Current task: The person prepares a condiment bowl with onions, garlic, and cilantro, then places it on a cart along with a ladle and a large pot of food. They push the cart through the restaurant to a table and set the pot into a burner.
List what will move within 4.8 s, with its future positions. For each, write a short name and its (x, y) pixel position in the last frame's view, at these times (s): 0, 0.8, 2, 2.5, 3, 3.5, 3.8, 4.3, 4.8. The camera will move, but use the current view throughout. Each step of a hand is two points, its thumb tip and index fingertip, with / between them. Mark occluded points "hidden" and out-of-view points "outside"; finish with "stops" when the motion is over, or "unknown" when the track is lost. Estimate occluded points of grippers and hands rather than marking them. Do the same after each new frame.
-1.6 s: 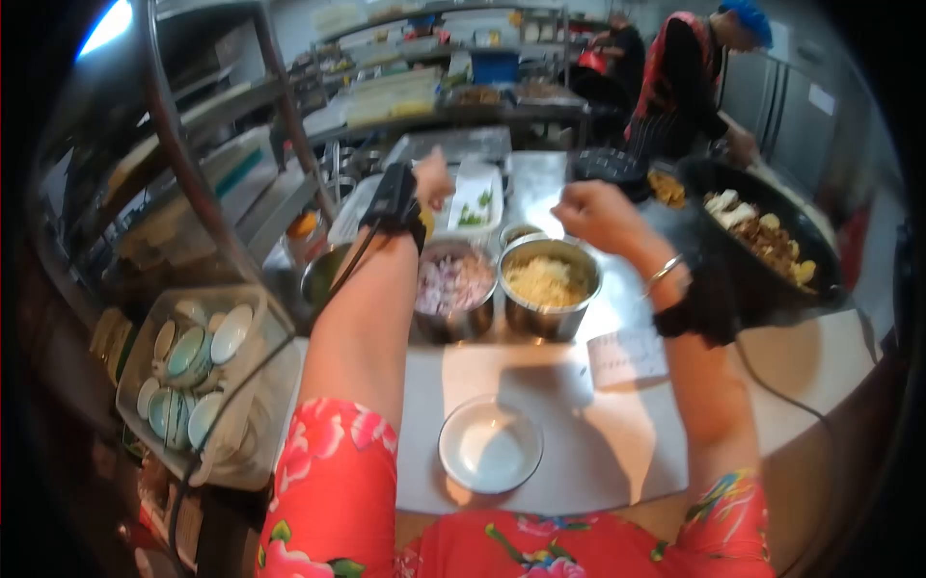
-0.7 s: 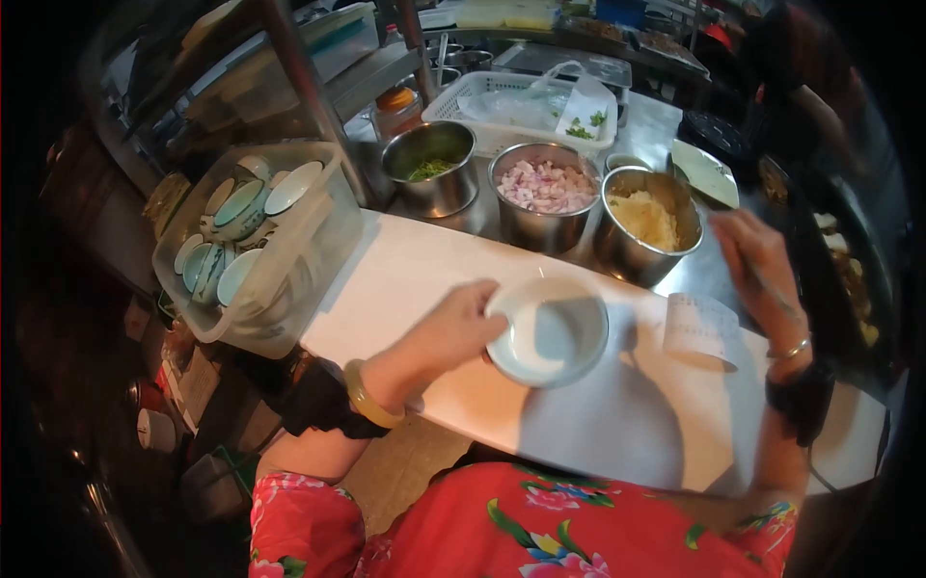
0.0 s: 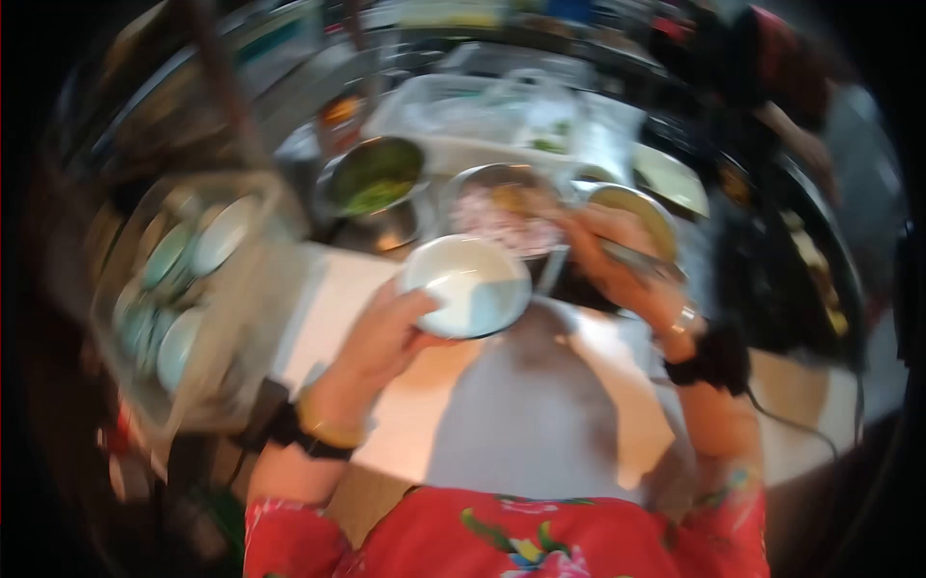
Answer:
metal serving spoon with dark handle: (593, 243) (624, 210) (559, 252) (566, 272) (571, 218) (569, 230) (573, 270) (691, 277) (726, 277)
left hand: (434, 298)/(450, 271) (417, 279)/(471, 275) (389, 248)/(452, 264) (402, 257)/(449, 267) (409, 260)/(457, 272) (381, 244)/(447, 257) (394, 248)/(455, 257) (409, 257)/(453, 265) (421, 253)/(471, 258)
right hand: (566, 232)/(562, 227) (600, 208)/(579, 223) (631, 258)/(605, 263) (557, 253)/(556, 247) (588, 197)/(568, 217) (637, 228)/(610, 229) (639, 330)/(621, 309) (688, 269)/(683, 274) (727, 268)/(716, 275)

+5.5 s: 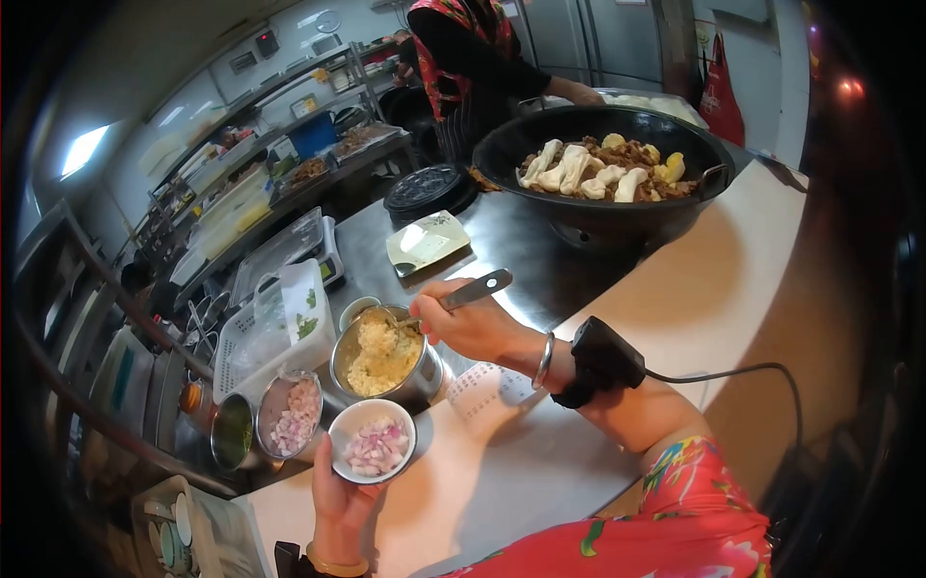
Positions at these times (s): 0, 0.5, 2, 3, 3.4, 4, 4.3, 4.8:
small white bowl with dark rim: (370, 441) (369, 442) (361, 435) (294, 541) (282, 546) (275, 543) (273, 541) (325, 550)
metal serving spoon with dark handle: (434, 306) (433, 304) (312, 443) (266, 496) (253, 512) hidden hidden hidden
pinch of cilantro sprigs: hidden hidden hidden hidden hidden (213, 443) (230, 538) (316, 549)
left hand: (322, 433)/(361, 418) (327, 441)/(359, 422) (313, 440)/(343, 421) (257, 556)/(273, 541) (251, 558)/(260, 538) (246, 557)/(255, 539) (242, 556)/(256, 536) (276, 565)/(301, 543)
right hand: (424, 300)/(420, 315) (425, 295)/(420, 314) (384, 436)/(355, 434) (225, 446)/(226, 444) (253, 431)/(248, 424) (209, 424)/(211, 420) (223, 524)/(224, 520) (294, 530)/(290, 524)

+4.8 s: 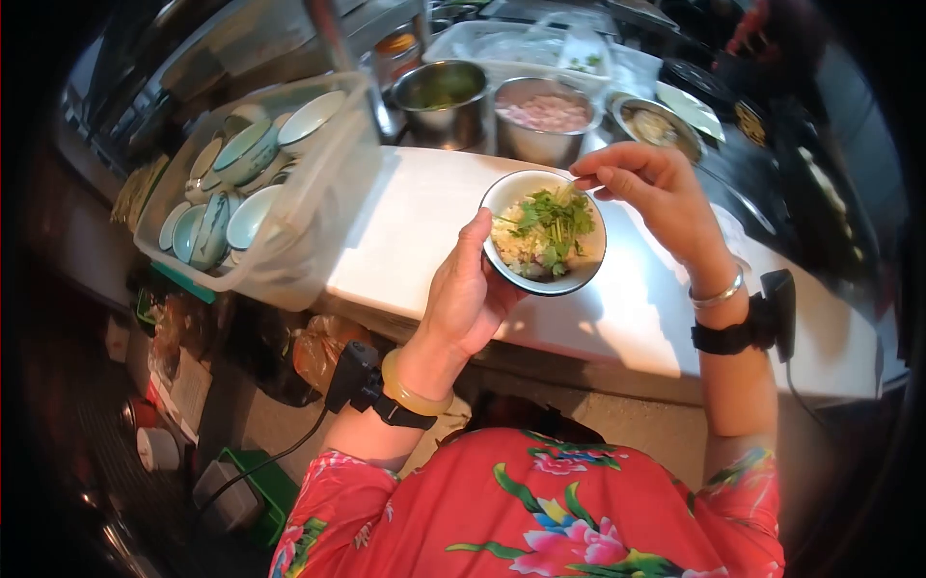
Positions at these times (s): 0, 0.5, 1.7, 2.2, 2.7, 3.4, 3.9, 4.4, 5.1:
small white bowl with dark rim: (543, 233) (759, 404) outside outside stops
pinch of cilantro sprigs: (553, 221) (769, 401) outside outside stops
left hand: (479, 207)/(522, 206) (763, 384)/(775, 384) outside outside unknown
right hand: (599, 175)/(580, 170) (800, 446)/(819, 398) outside outside outside (223, 555)/(224, 551) outside unknown

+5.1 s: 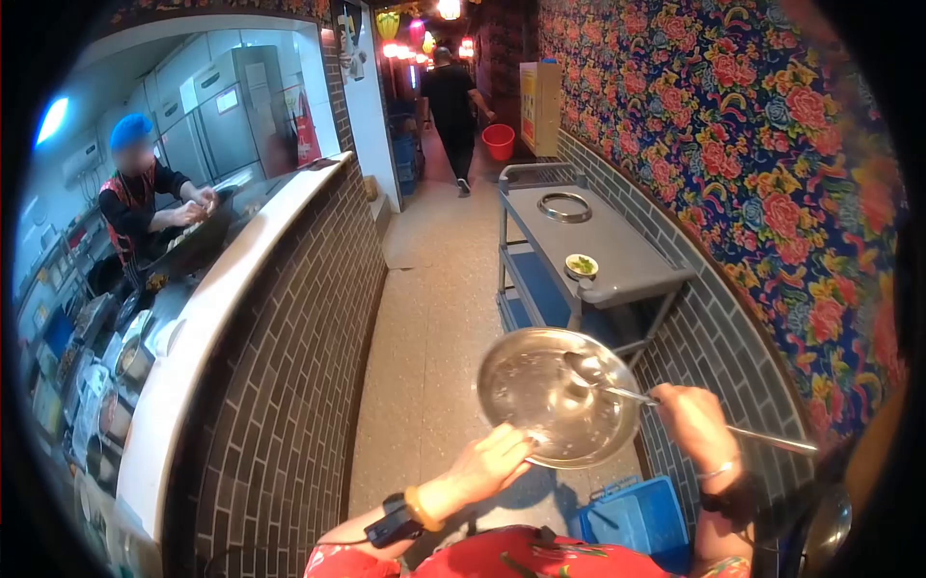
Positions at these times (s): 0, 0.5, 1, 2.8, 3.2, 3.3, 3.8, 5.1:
round steel plate: (558, 397) (566, 252) (619, 248) (620, 264) stops
long steel ladle: (666, 403) (631, 273) (623, 235) hidden hidden hidden hidden (617, 248)
white paper order slip: (165, 337) (165, 337) (165, 337) (165, 337) (165, 337) (169, 318) (183, 303) (551, 232)
left hand: (531, 469)/(531, 457) (560, 282)/(561, 272) (605, 258)/(609, 252) unknown
right hand: (669, 408)/(664, 402) (675, 308)/(665, 291) (625, 264)/(625, 259) unknown

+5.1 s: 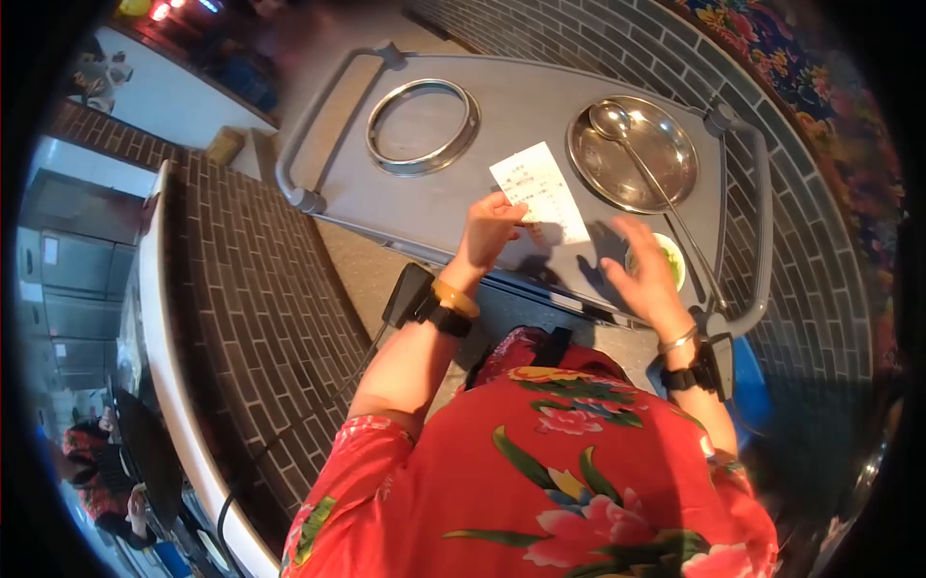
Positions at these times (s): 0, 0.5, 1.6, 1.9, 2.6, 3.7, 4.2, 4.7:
small white bowl with dark rim: (664, 262) (646, 253) (641, 260) (642, 259) (644, 276) hidden hidden hidden
pinch of cilantro sprigs: (670, 264) (640, 254) (641, 262) (642, 261) (645, 275) hidden hidden hidden
white paper order slip: (540, 195) (548, 205) (615, 224) (611, 226) (611, 226) hidden hidden hidden
left hand: (525, 204)/(529, 203) (534, 207)/(533, 213) (612, 243)/(602, 246) (548, 242)/(537, 237) (252, 496)/(246, 495) (256, 576)/outside (255, 573)/(252, 575) outside
right hand: (608, 266)/(618, 221) (623, 278)/(642, 215) (632, 285)/(647, 229) (628, 290)/(643, 233) (532, 297)/(528, 244) (243, 325)/(220, 307) (151, 393)/(144, 394) (133, 493)/(126, 492)

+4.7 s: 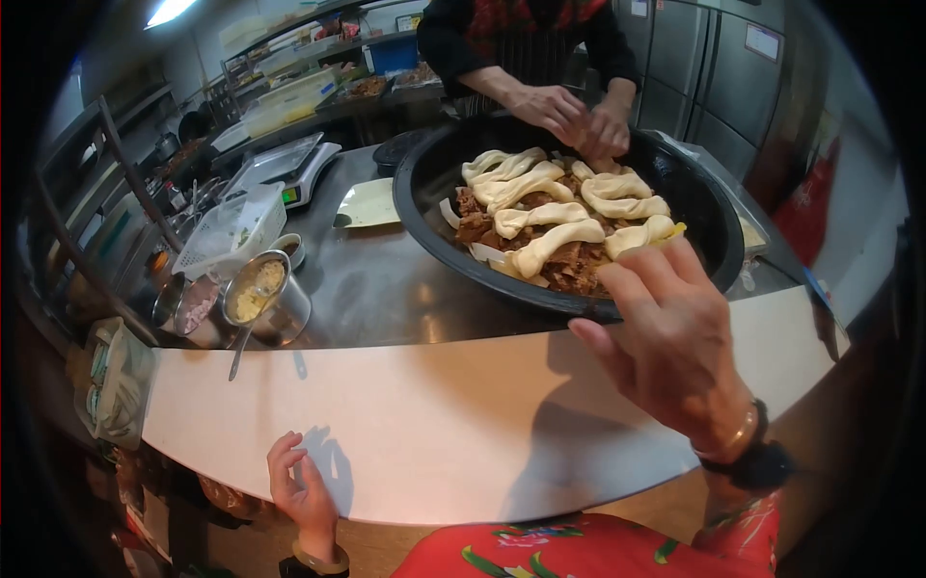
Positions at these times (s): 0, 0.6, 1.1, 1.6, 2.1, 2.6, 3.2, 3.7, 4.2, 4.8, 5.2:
right hand: (611, 321)/(627, 284) (599, 279)/(618, 286) (630, 287)/(651, 295) (653, 292)/(676, 297) (671, 291)/(694, 298) (685, 290)/(706, 296) (687, 288)/(709, 294) (686, 289)/(708, 293) (686, 288)/(708, 293) (687, 288)/(707, 292) (702, 286)/(726, 290)

